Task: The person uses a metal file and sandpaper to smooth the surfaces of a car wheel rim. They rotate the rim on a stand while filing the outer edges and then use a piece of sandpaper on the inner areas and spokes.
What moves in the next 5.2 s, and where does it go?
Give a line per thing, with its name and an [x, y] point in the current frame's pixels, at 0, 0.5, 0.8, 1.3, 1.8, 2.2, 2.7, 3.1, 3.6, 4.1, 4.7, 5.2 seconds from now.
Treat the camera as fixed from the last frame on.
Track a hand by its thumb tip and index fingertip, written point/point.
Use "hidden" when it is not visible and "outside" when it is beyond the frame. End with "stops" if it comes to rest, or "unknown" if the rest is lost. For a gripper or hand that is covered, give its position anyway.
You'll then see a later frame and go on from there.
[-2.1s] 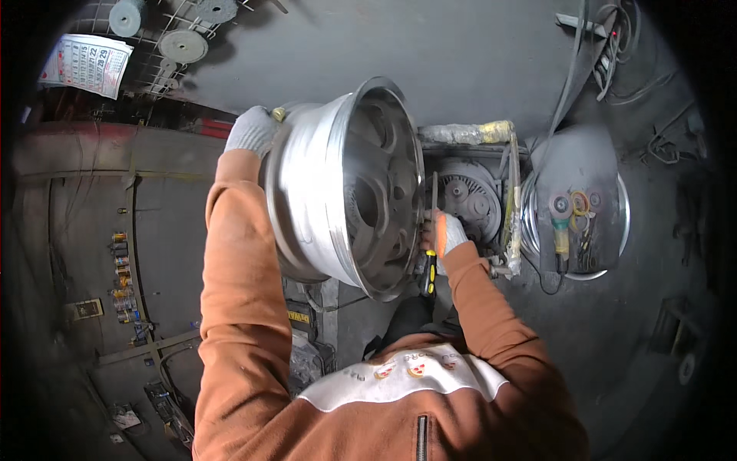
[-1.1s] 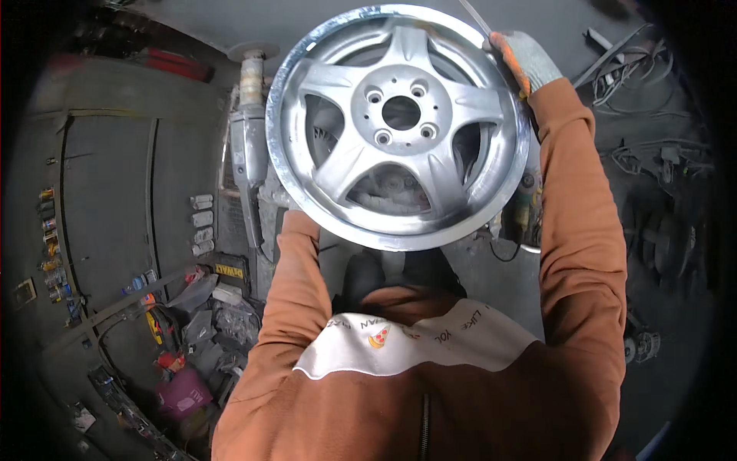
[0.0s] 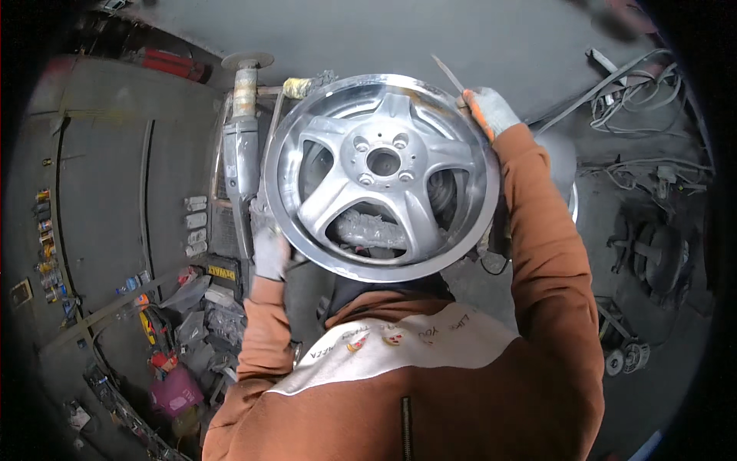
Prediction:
silver five-spoke wheel rim: [382, 175] [380, 174] [370, 184] [365, 159] [365, 156] [365, 156] [365, 156] [362, 171] [366, 201] stops
metal file with yellow-black handle: [464, 95] [489, 134] [503, 137] [509, 96] [516, 321] [404, 340] [392, 361] [407, 379] [376, 325] [360, 315] [361, 306] [364, 273]
left hand: [281, 217]/[278, 214] [284, 148]/[281, 138] [260, 181]/[253, 155] [258, 186]/[273, 194] [232, 218]/[246, 224] [283, 242]/[291, 213] [353, 281]/[374, 264] [319, 269]/[335, 251] [362, 254]/[376, 233] [372, 272]/[363, 236] [371, 256]/[354, 244] [375, 224]/[374, 206]
right hand: [460, 94]/[457, 102] [489, 138]/[485, 146] [503, 139]/[497, 146] [508, 103]/[512, 105] [488, 338]/[482, 323] [363, 384]/[382, 373] [356, 399]/[365, 390] [378, 413]/[397, 408] [363, 370]/[384, 361] [357, 371]/[377, 357] [359, 362]/[370, 355] [359, 353]/[372, 342]

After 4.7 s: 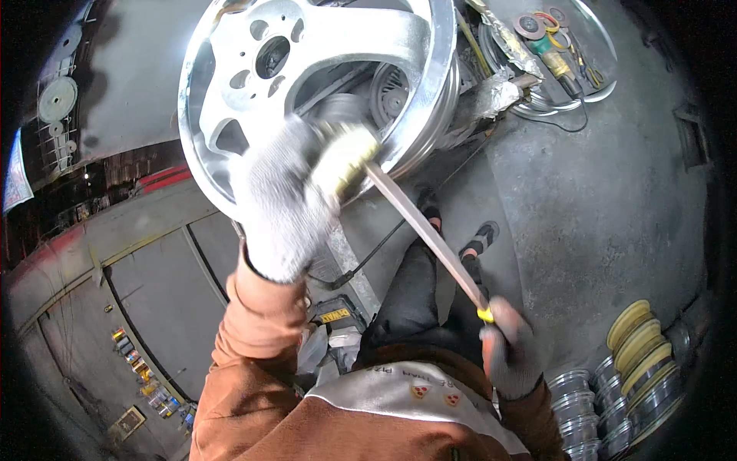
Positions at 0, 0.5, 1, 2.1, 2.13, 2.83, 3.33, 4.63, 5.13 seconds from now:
metal file with yellow-black handle: [438, 247] [410, 197] [405, 209] [386, 179] [381, 168] [394, 164] [402, 166] [391, 178] [405, 203]
left hand: [358, 141]/[328, 145] [321, 93]/[309, 80] [308, 91]/[308, 77] [302, 86]/[299, 75] [286, 76]/[284, 63] [274, 45]/[279, 55] [309, 50]/[306, 54] [302, 63]/[299, 73] [325, 87]/[312, 92]
right hand: [479, 331]/[488, 311] [470, 316]/[481, 289] [456, 318]/[472, 286] [436, 311]/[443, 289] [435, 300]/[441, 278] [437, 274]/[440, 243] [433, 298]/[435, 260] [431, 296]/[439, 263] [439, 306]/[440, 279]

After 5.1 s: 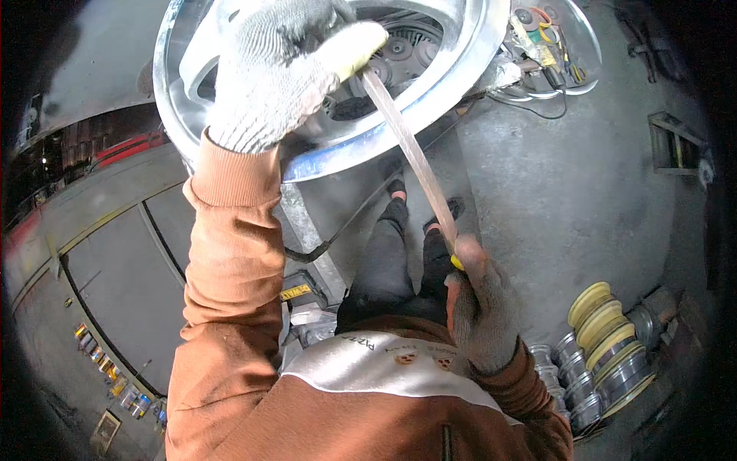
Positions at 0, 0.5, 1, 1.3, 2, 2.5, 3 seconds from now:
metal file with yellow-black handle: [418, 165] [416, 179] [409, 179] [400, 142] [425, 129] [432, 101] [440, 94]
left hand: [365, 25]/[344, 29] [365, 41]/[354, 27] [373, 33]/[354, 20] [348, 12]/[330, 4] [366, 5]/[351, 9] outside outside
right hand: [451, 274]/[456, 245] [442, 277]/[458, 240] [448, 276]/[451, 244] [440, 253]/[449, 216] [463, 245]/[475, 205] [486, 221]/[488, 183] [502, 205]/[503, 166]

